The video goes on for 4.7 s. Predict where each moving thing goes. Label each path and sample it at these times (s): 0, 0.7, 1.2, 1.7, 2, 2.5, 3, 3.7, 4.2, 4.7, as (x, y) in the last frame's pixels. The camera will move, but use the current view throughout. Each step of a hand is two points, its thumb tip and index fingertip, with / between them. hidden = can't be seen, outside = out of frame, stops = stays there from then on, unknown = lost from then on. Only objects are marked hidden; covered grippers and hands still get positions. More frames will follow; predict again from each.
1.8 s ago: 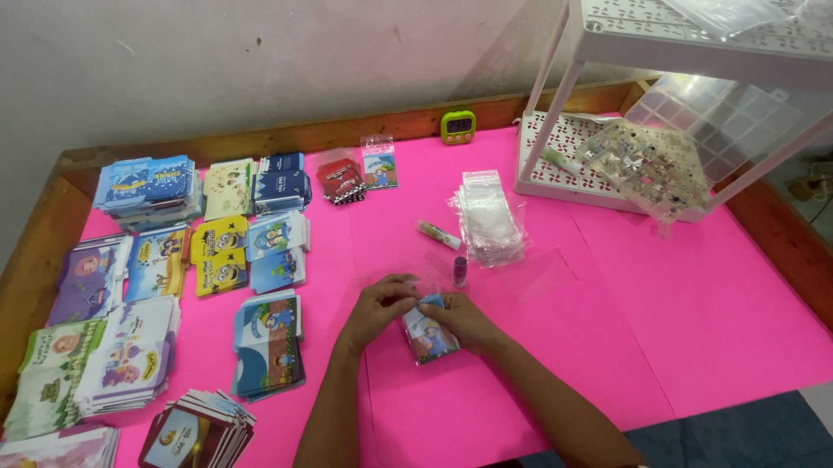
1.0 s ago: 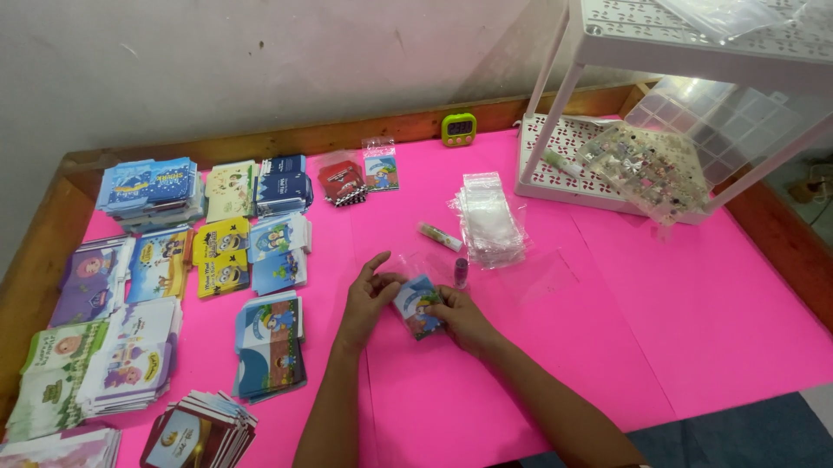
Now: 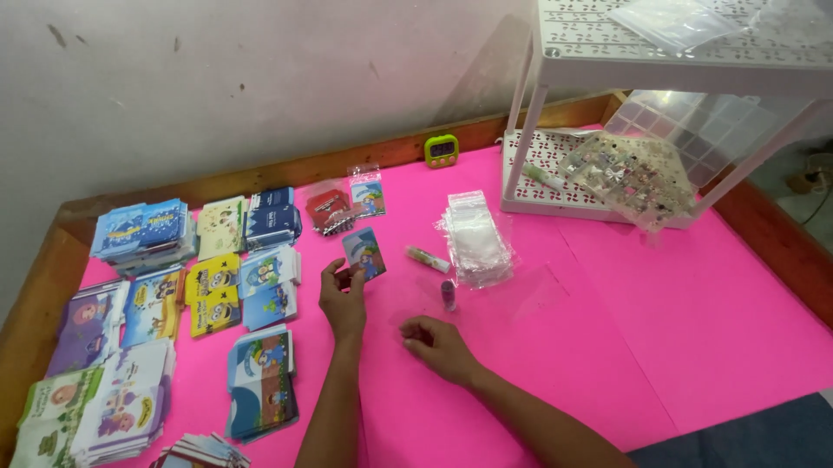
blue cartoon envelope in clear sleeve: (364, 255) (375, 193) (371, 192) stops
blue cartoon paper envelope: (260, 381) (260, 381) (260, 381) (260, 381) (260, 381) (260, 381) (257, 371) (306, 319) (400, 343) (409, 348)
left hand: (362, 274)/(344, 261) (368, 200)/(366, 204) (385, 200)/(369, 206) (372, 217)/(369, 209) (368, 252)/(369, 243) (297, 326)/(296, 313) (290, 344)/(278, 330) (325, 316)/(323, 313) (389, 311)/(399, 302) (402, 322)/(401, 288)
right hand: (406, 344)/(400, 332) (414, 345)/(408, 339) (415, 347)/(408, 341) (414, 343)/(407, 336) (439, 309)/(436, 304) (477, 273)/(477, 263) (435, 304)/(450, 265) (439, 296)/(438, 285) (438, 300)/(448, 272) (433, 306)/(446, 282)

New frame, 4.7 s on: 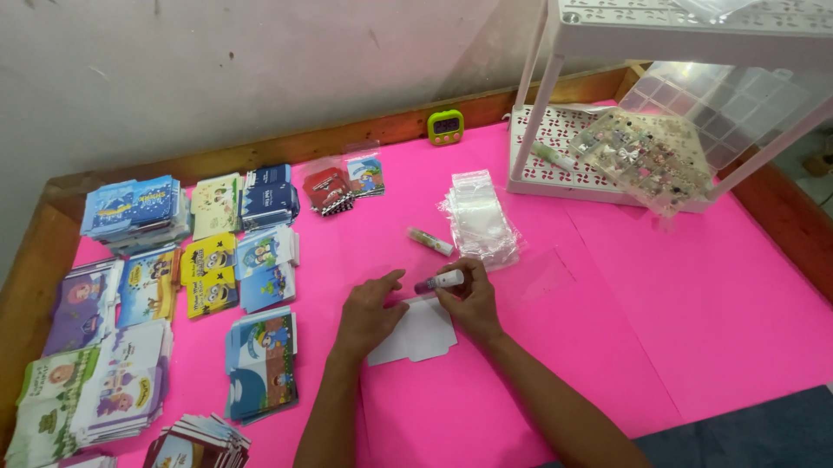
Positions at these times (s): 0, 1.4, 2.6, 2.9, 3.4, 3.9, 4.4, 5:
blue cartoon paper envelope: (411, 331) (411, 334) (409, 321) (409, 320) (412, 319) (412, 319) (411, 317) (416, 312)
purple glue stick: (440, 282) (415, 288) (451, 302) (448, 304) (439, 282) (433, 267) (458, 275) (464, 267)
left hand: (404, 305)/(403, 272) (401, 317)/(397, 277) (396, 307)/(394, 279) (396, 306)/(394, 279) (396, 305)/(396, 282) (395, 306)/(397, 283) (392, 304)/(397, 287) (401, 308)/(402, 289)
right hand: (436, 290)/(450, 265) (423, 296)/(410, 273) (453, 316)/(446, 289) (451, 317)/(445, 291) (443, 293)/(439, 268) (433, 277)/(434, 249) (464, 282)/(459, 265) (460, 280)/(463, 260)

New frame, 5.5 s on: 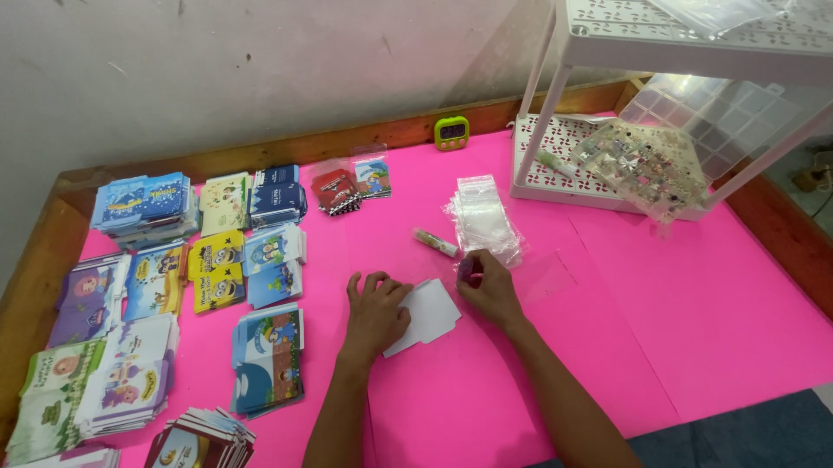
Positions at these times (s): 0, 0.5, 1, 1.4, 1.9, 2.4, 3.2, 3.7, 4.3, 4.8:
left hand: (400, 309)/(411, 289) (416, 303)/(421, 295) (417, 308)/(427, 293) (418, 310)/(429, 295) (419, 307)/(431, 294) (420, 307)/(430, 295) (421, 306)/(432, 294) (419, 315)/(433, 292) (415, 304)/(423, 297) (410, 304)/(413, 301)
right hand: (460, 283)/(464, 267) (458, 288)/(463, 266) (470, 315)/(473, 311) (460, 314)/(456, 314) (455, 311)/(454, 296) (455, 319)/(446, 307) (464, 334)/(458, 328) (465, 332)/(452, 330) (455, 321)/(441, 314) (461, 322)/(432, 302)

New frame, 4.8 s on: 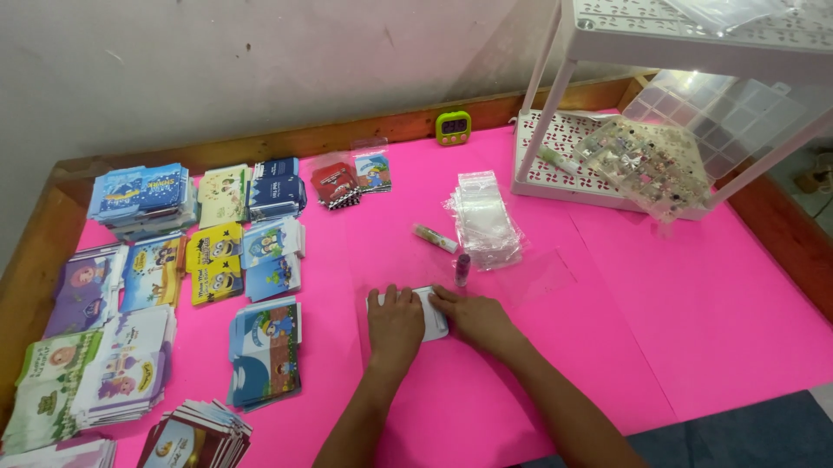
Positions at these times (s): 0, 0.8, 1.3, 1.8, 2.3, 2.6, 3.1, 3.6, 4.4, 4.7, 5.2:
left hand: (410, 300)/(413, 298) (393, 289)/(372, 297) (402, 298)/(411, 296) (390, 308)/(400, 300) (386, 311)/(398, 295) (392, 310)/(390, 285) (378, 280)/(374, 263) (413, 310)/(411, 269) (407, 289)/(391, 258) (410, 294)/(389, 254) (413, 320)/(395, 259)
right hand: (460, 319)/(431, 299) (444, 324)/(429, 300) (447, 323)/(431, 301) (446, 323)/(430, 300) (447, 323)/(431, 299) (446, 325)/(431, 293) (444, 325)/(427, 291) (458, 321)/(429, 287) (436, 330)/(424, 296) stops

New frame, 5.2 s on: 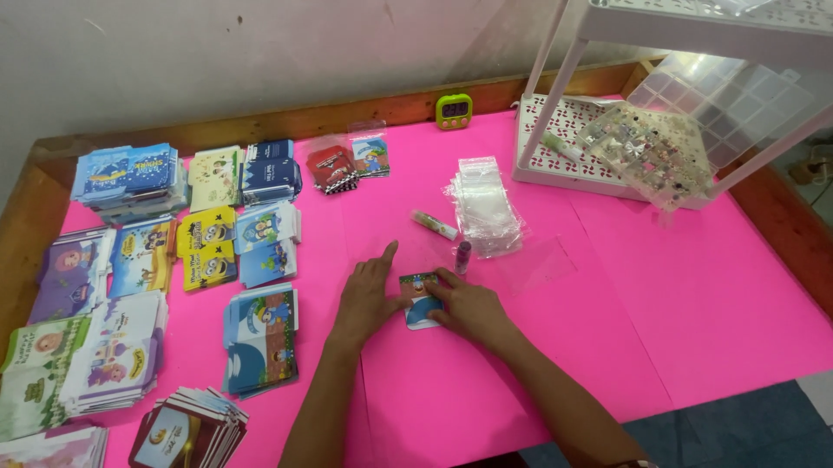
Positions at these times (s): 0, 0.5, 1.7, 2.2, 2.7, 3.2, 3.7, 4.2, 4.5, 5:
blue cartoon paper envelope: (420, 300) (421, 300) (424, 299) (424, 299) (419, 302) (401, 302) (375, 282) (358, 255) (382, 262) (405, 271)
clear plastic sleeve: hidden hidden (487, 208) (507, 231) (481, 335) (416, 324) (408, 303) (438, 328) stops
left hand: (411, 305)/(394, 243) (410, 322)/(405, 258) (417, 302)/(409, 273) (417, 305)/(409, 274) (412, 307)/(407, 262) (388, 276)/(404, 292) (376, 278)/(370, 279) (346, 272)/(341, 245) (373, 271)/(383, 270) (395, 280)/(405, 285)
right hand: (432, 313)/(424, 284) (434, 313)/(425, 284) (495, 244)/(494, 223) (521, 238)/(521, 231) (489, 298)/(481, 288) (432, 290)/(441, 293) (441, 293)/(437, 280) (434, 301)/(433, 292) (437, 302)/(435, 293) (431, 296)/(433, 292)

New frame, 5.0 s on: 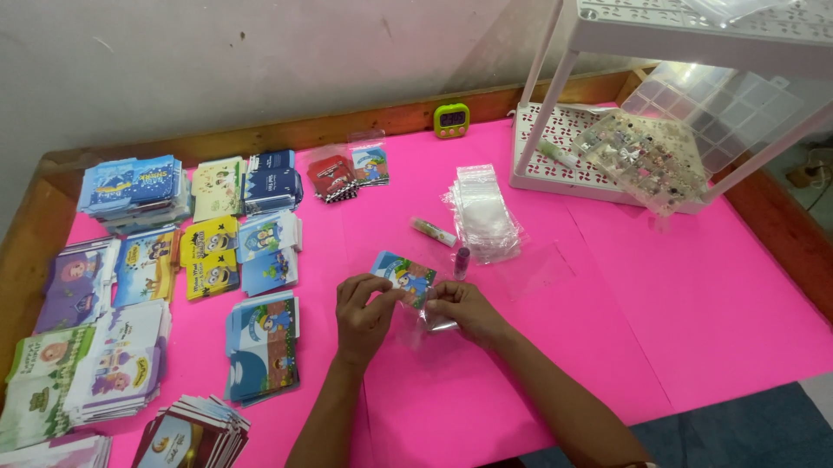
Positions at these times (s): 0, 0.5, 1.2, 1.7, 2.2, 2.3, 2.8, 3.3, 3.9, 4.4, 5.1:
blue cartoon paper envelope: (404, 279) (409, 285) (399, 296) (396, 298) (403, 306) (405, 306) (418, 315) (418, 317) (420, 322) (423, 329) (424, 338)
left hand: (393, 288)/(403, 293) (396, 291)/(405, 296) (385, 292)/(381, 267) (384, 292)/(383, 269) (394, 297)/(390, 276) (392, 296)/(391, 278) (399, 297)/(405, 288) (407, 304)/(402, 292) (407, 301)/(405, 294) (409, 308)/(408, 303) (412, 314)/(411, 308)
right hand: (430, 304)/(432, 300) (434, 296)/(433, 291) (429, 304)/(429, 295) (428, 307)/(427, 301) (426, 321)/(422, 294) (425, 320)/(422, 293) (424, 316)/(422, 288) (423, 330)/(418, 316) stops

